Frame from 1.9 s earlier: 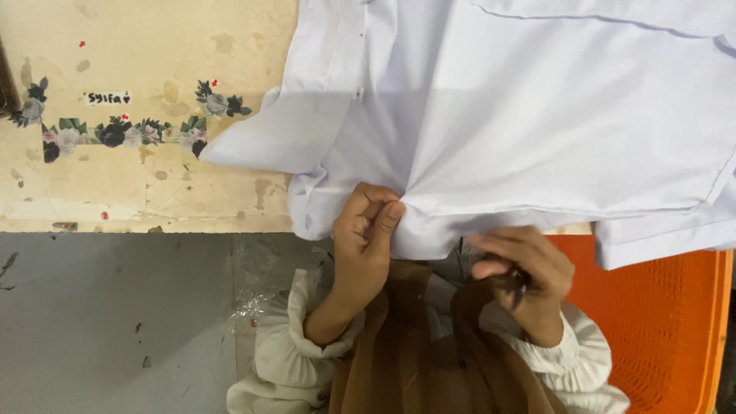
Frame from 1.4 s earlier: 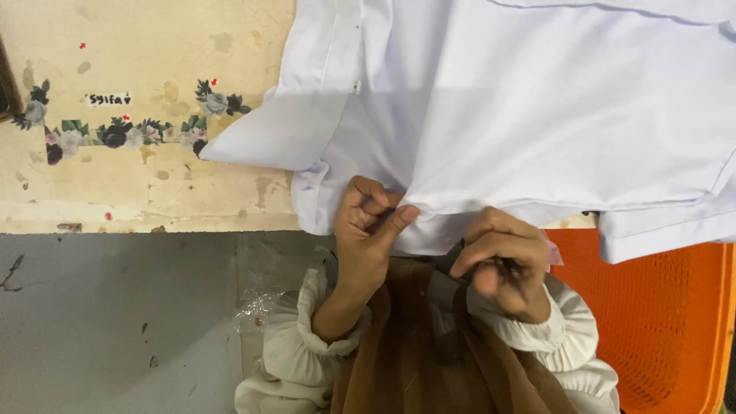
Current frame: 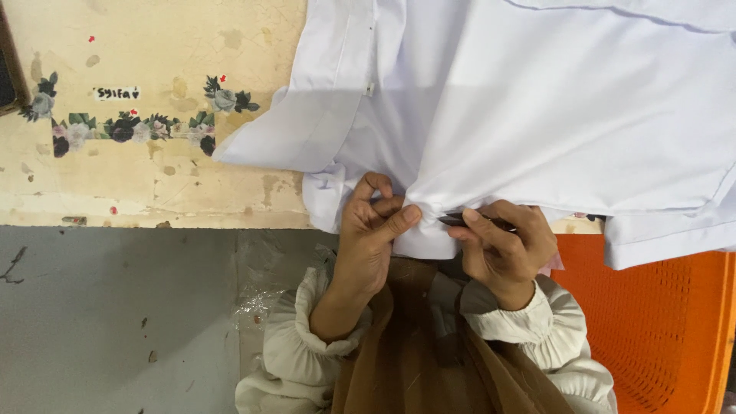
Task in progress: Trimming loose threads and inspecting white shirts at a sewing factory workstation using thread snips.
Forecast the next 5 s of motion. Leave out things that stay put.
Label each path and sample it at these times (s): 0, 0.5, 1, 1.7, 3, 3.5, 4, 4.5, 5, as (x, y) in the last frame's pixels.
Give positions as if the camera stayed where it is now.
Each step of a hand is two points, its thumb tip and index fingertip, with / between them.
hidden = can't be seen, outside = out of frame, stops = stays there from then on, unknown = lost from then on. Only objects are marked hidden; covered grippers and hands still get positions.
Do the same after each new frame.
white shirt: (506, 115) (507, 114) (524, 111) (500, 107) (500, 129) (506, 130) (512, 132) (512, 129) (541, 101)
black thread snips: (471, 220) (466, 222) (573, 229) (502, 274) (523, 280) (491, 206) (702, 215) outside (444, 199)
left hand: (414, 206)/(387, 196) (413, 206)/(389, 195) (392, 203)/(381, 179) (433, 150)/(393, 136) (445, 206)/(413, 177) (447, 212)/(409, 172) (405, 185)/(386, 161) (336, 98)/(275, 57) (402, 33)/(394, 12)
right hand: (453, 222)/(464, 213) (447, 219)/(458, 215) (508, 233)/(538, 195) (513, 276)/(475, 248) (475, 257)/(474, 248) (471, 207)/(489, 192) (678, 163)/outside outside (398, 197)/(400, 158)

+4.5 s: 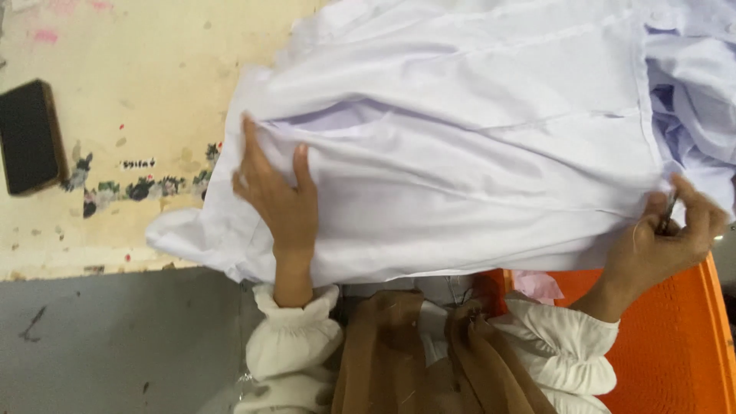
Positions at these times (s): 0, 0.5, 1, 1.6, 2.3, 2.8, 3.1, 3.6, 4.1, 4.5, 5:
white shirt: (437, 155) (440, 129) (412, 167) (404, 173) (408, 171) (404, 172) (399, 177) (399, 184) (385, 213) stops
black thread snips: (667, 213) (382, 205) (395, 242) (358, 309) (435, 257) (487, 269) (434, 230) (566, 212) (583, 271) (494, 195) (497, 204)
left hand: (302, 146)/(257, 123) (342, 98)/(334, 85) (280, 83)/(291, 57) (295, 201)/(299, 186) (351, 249)/(351, 251) (309, 245)/(317, 255) (305, 244)/(309, 259) (319, 233)/(310, 228) (371, 317)/(384, 296) (378, 247)/(342, 206) (411, 218)/(403, 223)
right hand: (664, 188)/(669, 181) (348, 208)/(343, 177) (371, 229)/(366, 222) (347, 293)/(334, 288) (408, 225)/(411, 218) (468, 234)/(463, 239) (427, 227)/(435, 207) (548, 181)/(580, 159) (576, 236)/(563, 224) (505, 200)/(490, 165) (498, 202)/(487, 169)

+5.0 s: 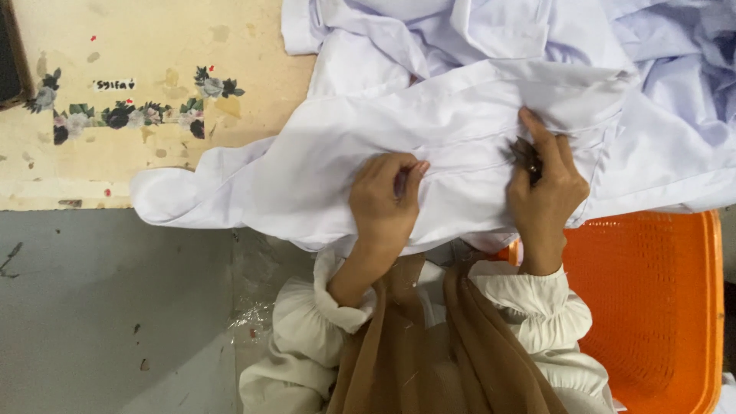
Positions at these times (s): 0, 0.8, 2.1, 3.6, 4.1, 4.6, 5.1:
white shirt: (403, 155) (400, 163) (406, 166) (423, 178) (421, 177) (427, 180) (446, 198)
black thread snips: (524, 156) (450, 199) (479, 193) (487, 216) (570, 211) (654, 206) (537, 143)
left hand: (428, 167)/(419, 172) (427, 178)/(424, 189) (405, 207)/(409, 246) (420, 222)/(420, 201) (419, 218)/(418, 212) (366, 195)/(372, 193) (469, 175)/(453, 133)
right hand: (524, 155)/(519, 115) (445, 199)/(450, 194) (461, 174)/(463, 176) (470, 218)/(475, 208) (484, 272)/(477, 261) (642, 158)/(641, 149) (508, 126)/(532, 112)

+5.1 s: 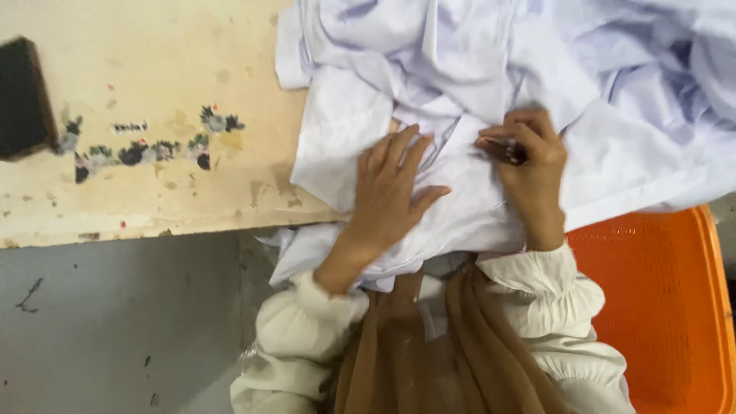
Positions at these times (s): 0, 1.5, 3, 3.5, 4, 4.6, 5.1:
white shirt: (431, 207) (404, 220) (404, 227) (392, 235) (432, 199) (440, 180) (344, 71)
black thread snips: (509, 151) (514, 131) (502, 171) (479, 196) (721, 54) outside outside
left hand: (449, 184)/(431, 147) (426, 161)/(417, 140) (402, 212)/(385, 185) (409, 215)/(400, 204) (321, 221)/(325, 198) (238, 154)/(244, 153) outside
right hand: (482, 137)/(502, 124) (456, 141)/(459, 132) (511, 157)/(448, 163) (439, 222)/(415, 183) (659, 23)/(656, 33) (700, 36)/(709, 33) outside

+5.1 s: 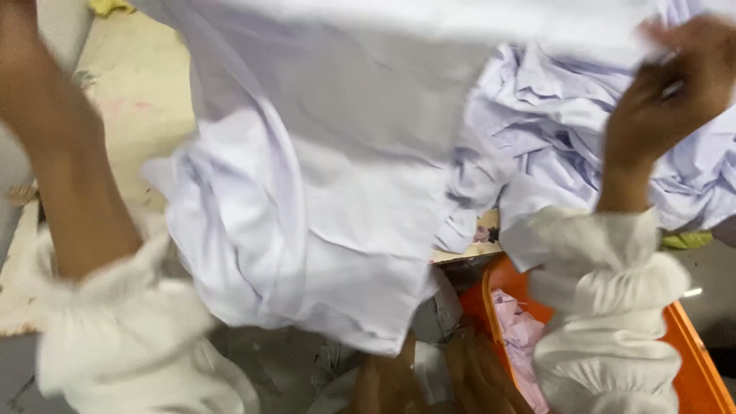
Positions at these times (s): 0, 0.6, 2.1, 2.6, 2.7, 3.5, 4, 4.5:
white shirt: (333, 161) (357, 179) (353, 180) (360, 187) (358, 190) stops
black thread snips: (670, 86) (502, 228) (444, 225) (414, 224) (413, 226) (422, 239) (422, 246) (382, 245)
left hand: (134, 71)/(102, 37) (431, 233)/(447, 224) (360, 211)/(375, 204) (379, 239)/(375, 232) (379, 242)/(376, 235) (378, 240)/(378, 237) (343, 241)/(346, 239) (362, 255)/(363, 253)
right hand: (659, 38)/(642, 43) (501, 192)/(495, 199) (425, 210)/(430, 207) (402, 229)/(405, 216) (401, 229)/(402, 219) (405, 242)/(408, 233) (407, 255)/(414, 233) (379, 245)/(378, 237)

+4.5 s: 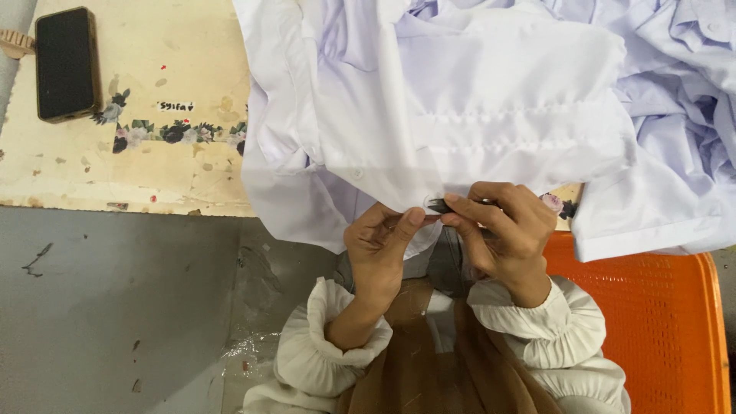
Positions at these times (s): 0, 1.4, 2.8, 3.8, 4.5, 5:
white shirt: (425, 127) (419, 126) (406, 136) (378, 129) (380, 139) (367, 184)
black thread snips: (451, 207) (442, 211) (457, 259) (579, 175) (575, 176) (614, 255)
left hand: (419, 211)/(419, 206) (378, 200)/(384, 207) (408, 210)/(407, 214) (223, 170)/(226, 155) (231, 171)/(211, 153) (244, 224)/(201, 209)
right hand: (447, 206)/(449, 197) (433, 213)/(431, 205) (415, 231)/(419, 227) (580, 141)/(587, 133) (570, 143)/(576, 164) (612, 216)/(602, 204)

